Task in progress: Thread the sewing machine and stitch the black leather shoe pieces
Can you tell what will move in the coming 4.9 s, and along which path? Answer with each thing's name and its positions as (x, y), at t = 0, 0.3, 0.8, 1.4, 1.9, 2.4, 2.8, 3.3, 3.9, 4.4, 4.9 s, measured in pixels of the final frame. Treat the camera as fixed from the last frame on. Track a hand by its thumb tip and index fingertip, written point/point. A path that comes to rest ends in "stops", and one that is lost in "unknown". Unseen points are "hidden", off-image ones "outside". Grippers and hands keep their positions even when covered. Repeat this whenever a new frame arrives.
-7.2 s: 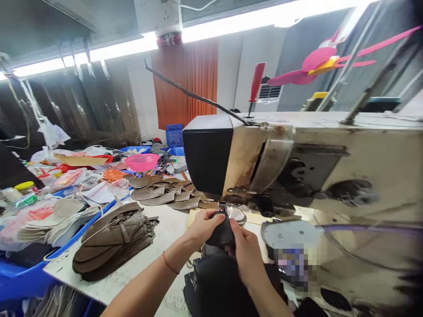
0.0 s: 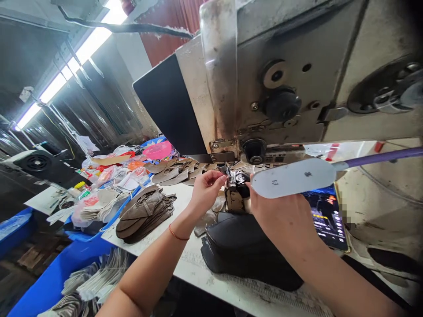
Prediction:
thin sewing thread: (227, 177) (226, 176) (226, 176) (224, 176) (224, 176) (226, 176) (225, 176) (222, 178) (218, 179) (223, 180) (214, 189)
left hand: (230, 175)/(226, 180) (229, 174)/(224, 181) (229, 174)/(223, 181) (229, 171)/(222, 182) (229, 172)/(222, 183) (231, 174)/(225, 183) (229, 175)/(227, 181) (225, 176)/(225, 180) (220, 178)/(220, 180) (221, 182)/(222, 182) (212, 188)/(212, 188)
right hand: (257, 187)/(254, 182) (252, 185)/(251, 180) (246, 177)/(252, 177) (259, 181)/(255, 182) (252, 181)/(252, 178) (253, 187)/(249, 182) (247, 190)/(246, 182) (247, 185)/(246, 187) (246, 187)/(247, 192) (254, 193)/(254, 188) (239, 179)/(239, 181)

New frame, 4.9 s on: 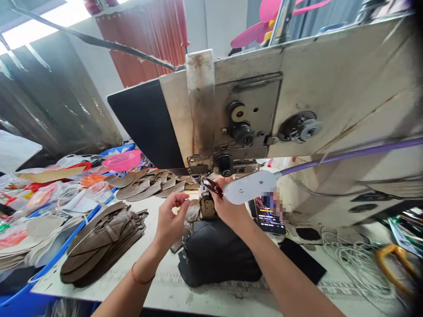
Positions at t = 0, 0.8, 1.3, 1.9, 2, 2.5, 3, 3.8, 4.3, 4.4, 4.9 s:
small dark thread snips: (213, 187) (216, 193) (217, 194) (234, 198) (227, 201) (215, 200) (219, 198) (215, 204) (218, 198) (213, 197) (217, 204)
thin sewing thread: (190, 200) (194, 202) (192, 201) (199, 198) (199, 197) (202, 189) (202, 192) (205, 196) (204, 196) (204, 198) (201, 195)
left hand: (189, 199)/(189, 199) (191, 202)/(192, 201) (189, 203)/(191, 203) (194, 201)/(198, 202) (194, 199)/(197, 201) (200, 191)/(202, 189) (200, 193)/(202, 191) (200, 199)/(204, 198) stops
right hand: (213, 188)/(212, 189) (216, 191)/(209, 188) (216, 194)/(212, 193) (225, 197)/(222, 191) (220, 197)/(217, 188) (215, 199)/(209, 186) (223, 195)/(209, 192) (222, 204)/(210, 190) (216, 192)/(212, 189) (217, 187)/(213, 185) (221, 202)/(210, 190)

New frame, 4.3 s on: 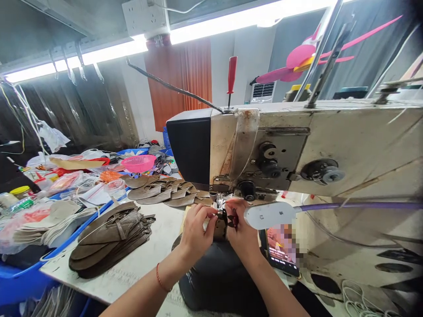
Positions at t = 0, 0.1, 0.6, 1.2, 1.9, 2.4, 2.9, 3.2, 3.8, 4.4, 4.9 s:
small dark thread snips: (231, 219) (226, 217) (230, 225) (235, 213) (231, 223) (233, 220) (229, 213) (241, 225) hidden hidden hidden
left hand: (213, 216)/(217, 215) (213, 217)/(217, 215) (212, 214)/(216, 215) (212, 214)/(216, 214) (214, 211)/(217, 208) (211, 212)/(213, 209) (211, 211)/(214, 210) (221, 215)/(222, 215) (218, 207)/(219, 211) (216, 210)/(219, 208) (217, 213)/(219, 210)
right hand: (230, 212)/(226, 209) (233, 208)/(228, 205) (233, 224)/(224, 210) (229, 205)/(226, 203) (232, 226)/(225, 206) (231, 215)/(226, 212) (230, 210)/(228, 208) (233, 216)/(232, 219) (242, 219)/(240, 211) (248, 215)/(242, 210) (245, 214)/(234, 209)

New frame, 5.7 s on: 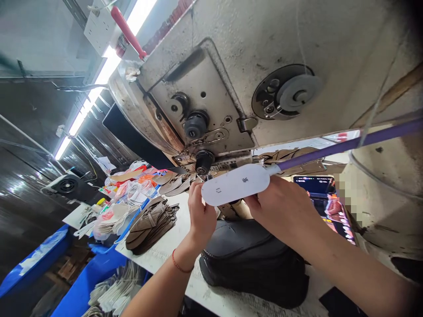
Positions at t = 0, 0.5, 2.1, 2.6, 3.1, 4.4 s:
left hand: (209, 191)/(214, 192) (209, 199)/(216, 204) (217, 184)/(209, 188) (203, 180)/(204, 183) (212, 182)/(210, 189) (206, 190)/(207, 190)
right hand: (247, 185)/(247, 186) (242, 203)/(223, 196) unknown

